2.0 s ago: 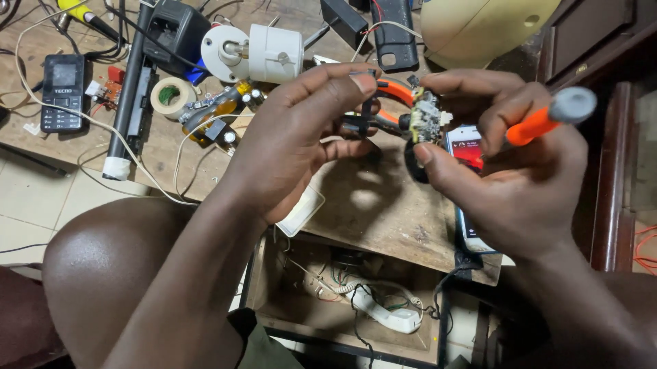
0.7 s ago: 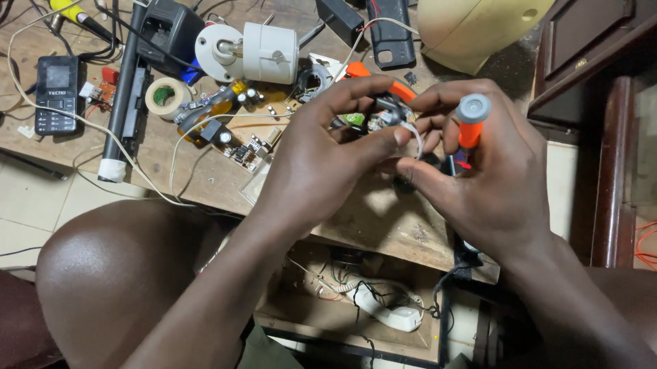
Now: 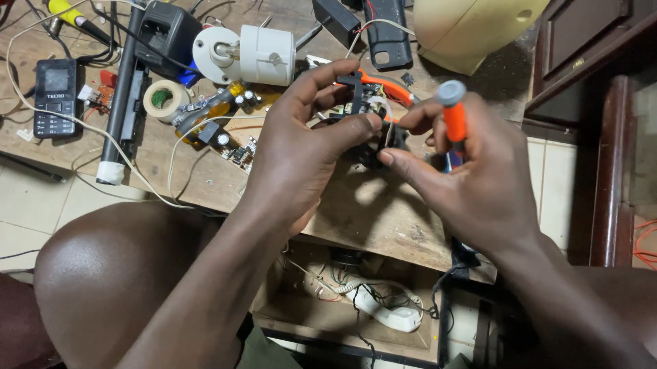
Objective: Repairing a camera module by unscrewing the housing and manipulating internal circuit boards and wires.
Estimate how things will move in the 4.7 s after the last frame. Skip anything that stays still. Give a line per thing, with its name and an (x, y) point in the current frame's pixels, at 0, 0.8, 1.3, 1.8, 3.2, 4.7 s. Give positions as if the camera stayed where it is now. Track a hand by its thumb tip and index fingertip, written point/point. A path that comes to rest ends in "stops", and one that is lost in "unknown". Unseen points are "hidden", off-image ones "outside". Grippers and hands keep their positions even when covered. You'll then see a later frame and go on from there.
orange screwdriver with grey cap: (456, 123) (491, 125) (463, 154) (462, 160) (471, 147) (453, 145)
small camera circuit board with lens: (372, 108) (386, 114) (394, 112) (404, 116) (395, 115) (390, 124)
thin black plastic ring bracket: (355, 100) (380, 112) (387, 112) (399, 120) (391, 119) (388, 128)
black LED ring with white ribbon cable: (370, 152) (406, 164) (397, 173) stops
left hand: (375, 124)/(360, 63) (392, 140)/(399, 65) (390, 138)/(395, 65) (379, 146)/(412, 80) (384, 141)/(403, 74) (379, 144)/(399, 89)
right hand: (382, 157)/(411, 125) (421, 121)/(466, 152) (421, 134)/(426, 129) (426, 147)/(442, 151) (417, 140)/(459, 173) (419, 144)/(421, 148)

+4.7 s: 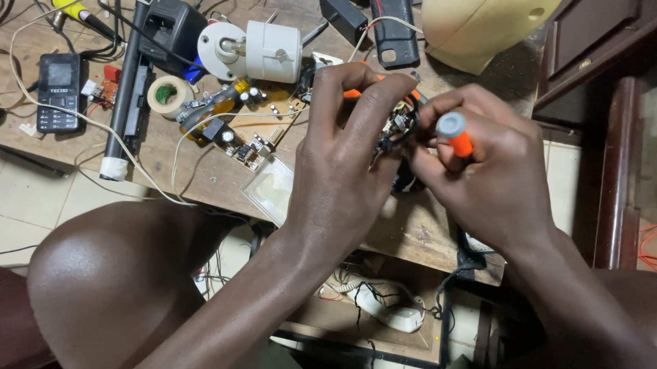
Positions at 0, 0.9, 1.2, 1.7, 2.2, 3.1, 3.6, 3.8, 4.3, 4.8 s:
orange screwdriver with grey cap: (461, 145) (462, 151) (455, 151) (446, 156) (421, 169) (462, 139) (463, 138) (452, 143) (460, 131) (463, 127)
thin black plastic ring bracket: (396, 126) (394, 122) (398, 122) (397, 123) (394, 130) (387, 126) (398, 124) (395, 125) (366, 116) (337, 134)
left hand: (386, 142)/(409, 87) (377, 143)/(403, 78) (382, 139)/(406, 84) (372, 151)/(406, 85) (361, 167)/(405, 84) (380, 146)/(398, 79) (388, 139)/(411, 83) (375, 145)/(408, 84) (396, 134)/(377, 70) (339, 163)/(331, 100)
right hand: (426, 143)/(429, 147) (420, 139)/(422, 139) (425, 139)/(412, 127) (424, 146)/(425, 152) (401, 157)/(420, 164) (417, 138)/(451, 170) (423, 136)/(423, 141) (423, 137)/(420, 146) (413, 136)/(419, 143) (416, 134)/(420, 143)

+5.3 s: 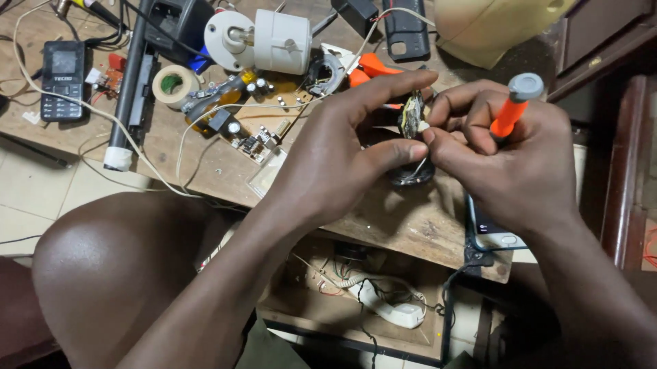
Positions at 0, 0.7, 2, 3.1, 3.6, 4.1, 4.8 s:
orange screwdriver with grey cap: (508, 116) (506, 118) (492, 124) (484, 127) (477, 124) stops
small camera circuit board with lens: (413, 116) (421, 126) (353, 142) (389, 119) stops
thin black plastic ring bracket: hidden hidden hidden (324, 139) (334, 144) (360, 124) (367, 118)
left hand: (423, 149)/(433, 76) (432, 166)/(442, 88) (370, 173)/(367, 124) (346, 131)/(331, 102) (326, 166)/(331, 117) (388, 159)/(375, 100) (344, 129)/(385, 76)
right hand: (431, 133)/(487, 160) (435, 144)/(489, 161) (420, 158)/(485, 168) (420, 164)/(483, 174) (412, 158)/(421, 160) (410, 159)/(484, 173) (412, 151)/(480, 167)

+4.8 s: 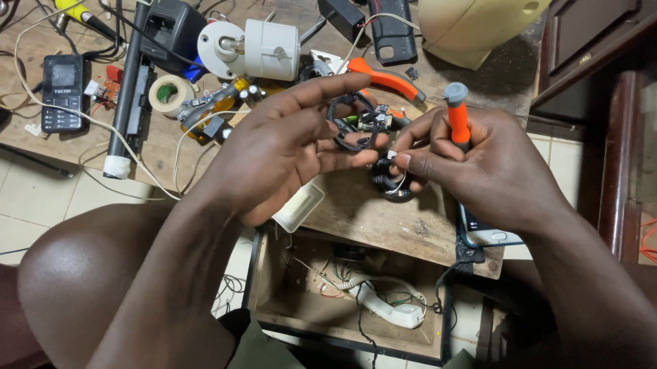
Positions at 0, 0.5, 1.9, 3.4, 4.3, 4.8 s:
orange screwdriver with grey cap: (459, 123) (470, 110) (474, 106) (440, 97) (502, 81) (534, 72)
small camera circuit board with lens: (378, 121) (378, 121) hidden (392, 114) (424, 98) (458, 88)
thin black plastic ring bracket: (352, 122) (352, 119) (389, 128) (352, 139) (332, 51) (348, 34)
black LED ring with white ribbon cable: (395, 177) (395, 178) (391, 174) (349, 178) (354, 145) (438, 141)
left hand: (331, 133)/(370, 80) (339, 125)/(345, 88) (386, 139)/(388, 124) (338, 138)/(341, 125) (294, 66)/(288, 36) (310, 53)/(302, 22)
right hand: (398, 152)/(463, 166) (397, 154)/(465, 159) (393, 149)/(463, 160) (394, 141)/(391, 105) (442, 122)/(473, 134) (487, 105)/(438, 76)

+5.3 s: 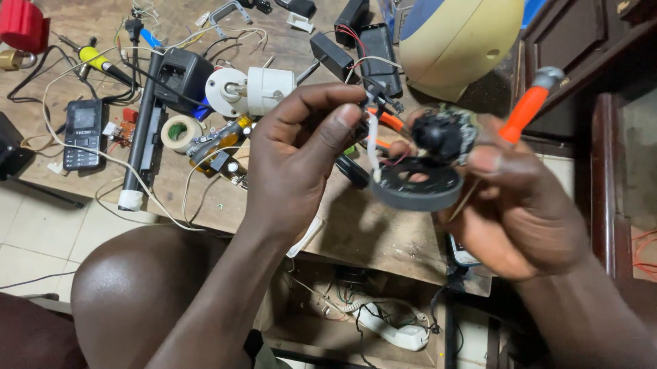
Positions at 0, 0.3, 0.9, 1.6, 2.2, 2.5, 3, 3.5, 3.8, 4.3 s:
orange screwdriver with grey cap: (521, 115) (545, 107) (536, 122) (579, 149) (502, 226) (484, 221) (485, 215) (489, 216) (487, 214) (576, 155)
small camera circuit board with lens: (445, 135) (481, 111) (465, 126) (445, 128) (406, 140) (390, 150) (387, 154) (390, 156) (390, 157) (447, 121)
thin black plastic ring bracket: (380, 100) (383, 139) (392, 221) (387, 149) (383, 148) (384, 147) (383, 149) (386, 150) (385, 150) (379, 138)
black LED ring with white ribbon cable: (416, 182) (448, 166) (409, 184) (317, 106) (311, 96) (312, 93) (312, 92) (316, 91) (316, 92) (307, 94)
left hand: (352, 115)/(359, 95) (370, 140)/(381, 131) (409, 199)/(425, 181) (361, 156)/(359, 129) (358, 154)/(358, 131) (363, 154)/(365, 134) (360, 155)/(365, 135) (364, 154)/(369, 133) (365, 156)/(370, 135) (348, 138)/(353, 114)
right hand: (468, 161)/(470, 160) (505, 125)/(447, 108) (494, 131)/(512, 148) (467, 166)/(530, 188) (429, 162)/(478, 222) (415, 175)/(469, 223) (411, 180)/(470, 226) (414, 182)/(470, 227) (411, 183)/(469, 227) (483, 149)/(508, 182)

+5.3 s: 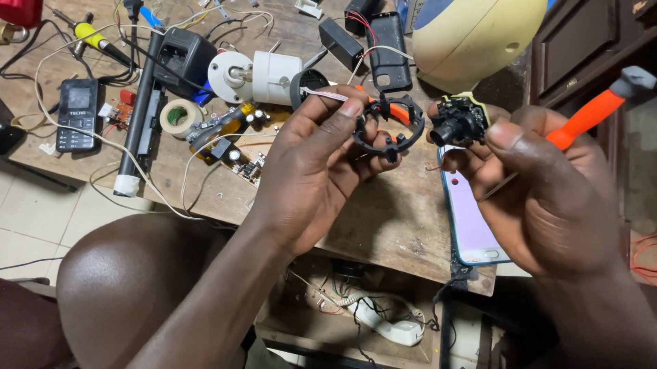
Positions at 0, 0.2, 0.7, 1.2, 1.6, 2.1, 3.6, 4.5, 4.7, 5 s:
orange screwdriver with grey cap: (580, 121) (576, 120) (490, 150) (395, 201) (539, 161) (524, 196) (527, 159) (523, 163) (519, 162) (511, 162)
small camera circuit board with lens: (460, 119) (460, 119) (417, 148) (381, 183) stops
thin black plastic ring bracket: (389, 125) (393, 129) (381, 121) (365, 123) (358, 120) (349, 117) (347, 107) stops
black LED ring with white ribbon cable: (310, 90) (310, 87) (292, 76) (282, 75) (274, 71) (264, 69) (260, 60) (253, 56) stops
left hand: (355, 110)/(361, 100) (359, 110)/(366, 105) (346, 100)/(352, 90) (335, 92)/(337, 84) (329, 89)/(332, 78) (315, 86)/(319, 75) (311, 76)/(314, 65) stops
right hand: (492, 134)/(510, 173) (494, 130)/(506, 165) (431, 166)/(474, 187) (372, 207)/(398, 199) (501, 221)/(563, 195) (512, 256)/(556, 220) (503, 248)/(537, 185) (510, 257)/(534, 185) (499, 254)/(525, 180) (489, 252)/(507, 169)

